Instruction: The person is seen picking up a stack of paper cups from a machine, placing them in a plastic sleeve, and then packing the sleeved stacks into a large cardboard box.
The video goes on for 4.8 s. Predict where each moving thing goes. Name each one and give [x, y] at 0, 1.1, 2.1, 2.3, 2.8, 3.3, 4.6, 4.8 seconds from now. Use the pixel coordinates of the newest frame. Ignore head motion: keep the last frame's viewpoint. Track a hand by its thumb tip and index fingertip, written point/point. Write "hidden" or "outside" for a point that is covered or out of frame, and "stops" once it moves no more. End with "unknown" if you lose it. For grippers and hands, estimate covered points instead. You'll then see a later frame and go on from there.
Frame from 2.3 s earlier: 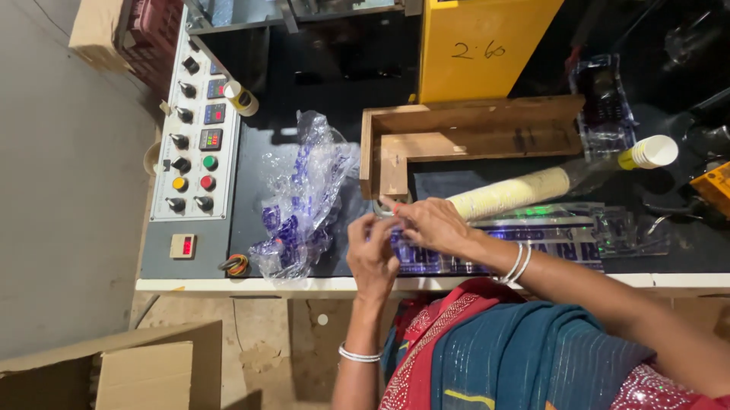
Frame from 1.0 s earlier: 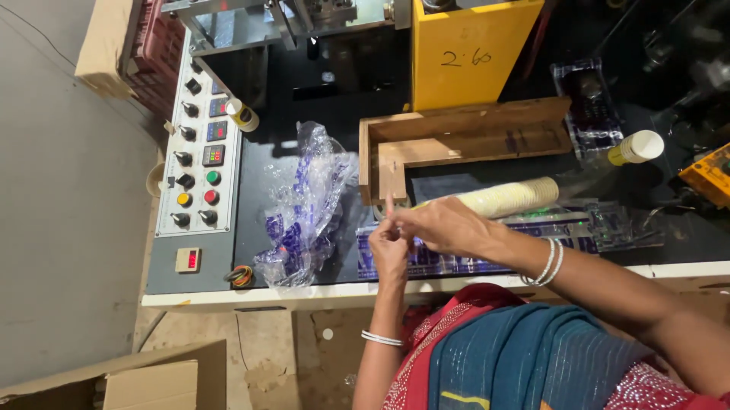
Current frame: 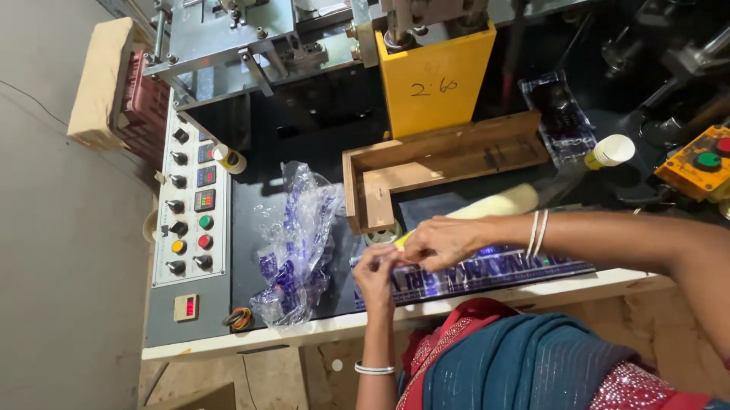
sleeved cup stack with red tie: [468, 216] [476, 217] [473, 202] [535, 172] [543, 189] [528, 170] [571, 193] [554, 246]
left hand: [394, 250]/[392, 248] [391, 263]/[389, 245] [493, 238]/[470, 179] [555, 210]/[490, 118] [550, 139]/[557, 135] [533, 123]/[539, 116] [595, 183]/[579, 146] [527, 157]/[528, 151]
right hand: [427, 265]/[423, 262] [404, 254]/[382, 238] [551, 147]/[549, 147] [586, 118]/[583, 113] [615, 115]/[599, 84] [594, 56]/[594, 49] [494, 134]/[489, 126] [609, 58]/[594, 32]

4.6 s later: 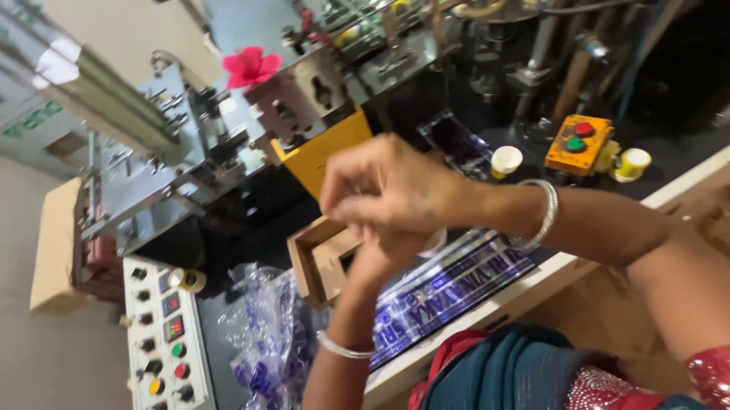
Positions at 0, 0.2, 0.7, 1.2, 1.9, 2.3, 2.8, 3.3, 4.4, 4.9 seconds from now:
sleeved cup stack with red tie: [420, 237] [437, 278] [191, 172] [396, 204] [395, 200] [398, 237] [418, 332] [437, 326] hidden hidden
left hand: [436, 222]/[422, 196] [390, 215]/[395, 208] [271, 183]/[293, 155] [310, 177]/[310, 142] [390, 208]/[389, 199] [382, 264]/[379, 258] [387, 301]/[400, 301] [415, 308]/[428, 263] unknown
right hand: [340, 217]/[333, 214] [407, 134]/[389, 121] [349, 186]/[362, 185] [310, 175]/[308, 165] [397, 205]/[406, 198] [392, 241]/[396, 235] [402, 304]/[406, 296] [449, 188]/[451, 193] [366, 238]/[364, 221] [405, 245]/[399, 230]

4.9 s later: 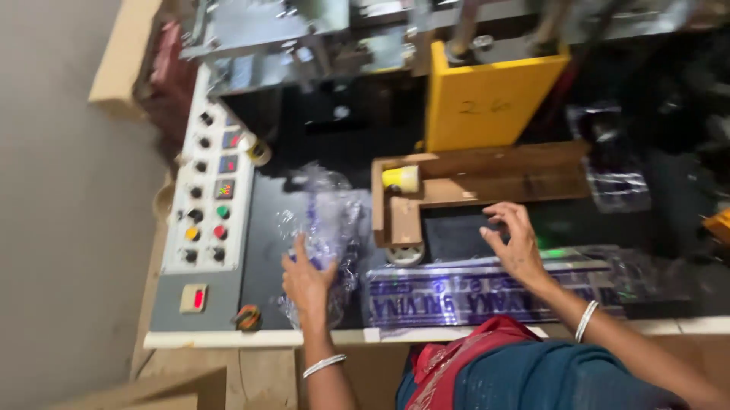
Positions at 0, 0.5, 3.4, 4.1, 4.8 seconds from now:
crumpled bundle of plastic sleeves: [322, 239] [479, 245] [313, 242] [649, 196] [621, 175]
short stack of yellow paper cups: [400, 179] [400, 179] [400, 179] [430, 175] [429, 173]
long unwrapped stack of paper cups: hidden hidden [523, 179] [512, 154] [512, 154]
left hand: [336, 264]/[299, 234] [436, 269]/[426, 235] [337, 290]/[316, 275] [427, 189]/[427, 166] [369, 222]/[367, 202]
right hand: [485, 230]/[488, 211] [491, 291]/[497, 241] [482, 193]/[482, 193] [643, 248]/[699, 193] [607, 201]/[653, 172]

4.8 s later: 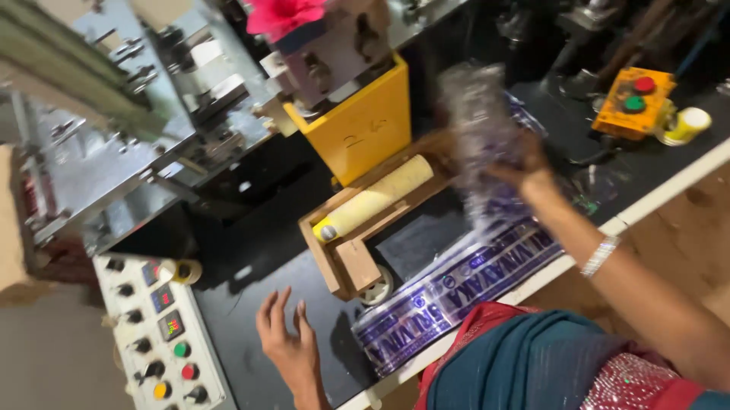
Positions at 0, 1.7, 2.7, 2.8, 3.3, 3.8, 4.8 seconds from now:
left hand: [302, 306]/[289, 289] outside outside outside outside outside outside
right hand: [488, 173]/[509, 128] [306, 372]/[278, 354] outside outside outside outside outside

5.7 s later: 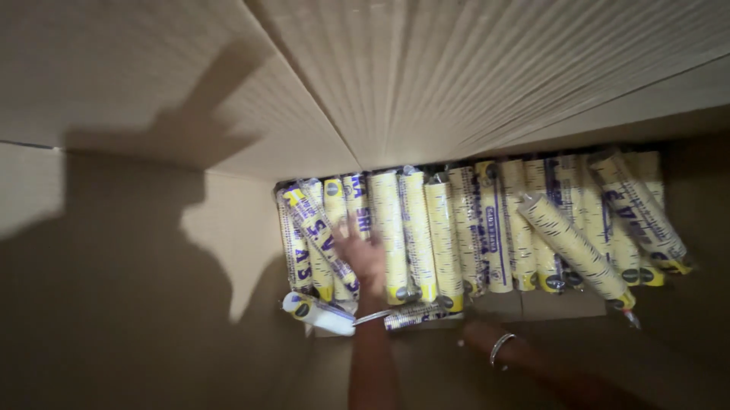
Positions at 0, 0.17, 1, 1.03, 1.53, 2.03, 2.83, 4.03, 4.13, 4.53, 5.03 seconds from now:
sleeved cup stack with red tie: [576, 253] [576, 253] [576, 253] [556, 204] [482, 205] [371, 203] [338, 237] [339, 249] stops
cup stack in purple-lettered sleeve: [639, 211] [639, 211] [639, 211] [639, 211] [639, 211] [639, 211] [458, 225] [308, 256] [308, 256] [308, 256] hidden
cup stack in purple-lettered sleeve: [323, 239] [346, 225] [382, 245] stops
sleeved stack of yellow cups: [319, 314] [319, 314] [327, 272] [329, 266] [357, 200] [361, 245] stops
cup stack in purple-lettered sleeve: [420, 315] [420, 315] [420, 315] [420, 315] [420, 315] [420, 315] [420, 315] [426, 331] [426, 335] [483, 373] [321, 241]
left hand: [378, 234]/[355, 218] [350, 240]/[316, 229] [338, 269]/[306, 275] [338, 268]/[302, 272] [342, 213]/[341, 206] [370, 234]/[350, 210] [329, 293]/[339, 286] [418, 354]/[416, 332] [414, 342]/[408, 325] [457, 383]/[465, 355] [338, 257]/[330, 232]
right hand: [462, 324]/[465, 317] [460, 314]/[451, 294] [526, 245]/[539, 218] [537, 242]/[559, 210] [482, 258]/[498, 223] [632, 214]/[642, 211] [497, 258]/[503, 227] [533, 385]/[528, 376] [529, 386]/[524, 379] [587, 387]/[582, 381] [587, 365]/[579, 359]

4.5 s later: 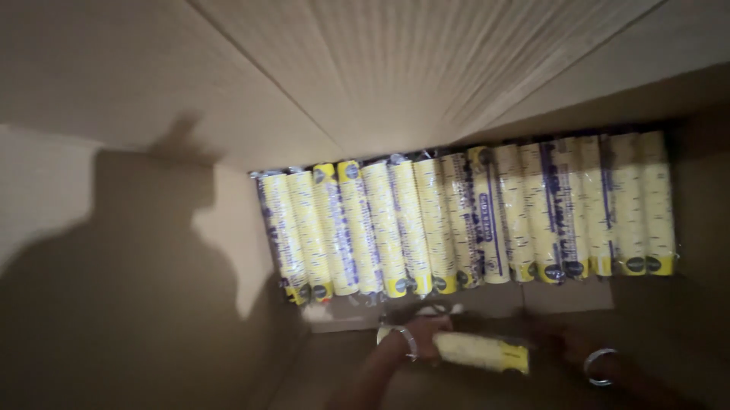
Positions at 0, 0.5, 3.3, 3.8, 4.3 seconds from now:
cup stack in purple-lettered sleeve: [462, 347] [289, 215] hidden hidden hidden
left hand: [435, 356]/[443, 327] [310, 231]/[301, 205] unknown
right hand: [555, 350]/[550, 344] [557, 330]/[549, 324] outside outside outside

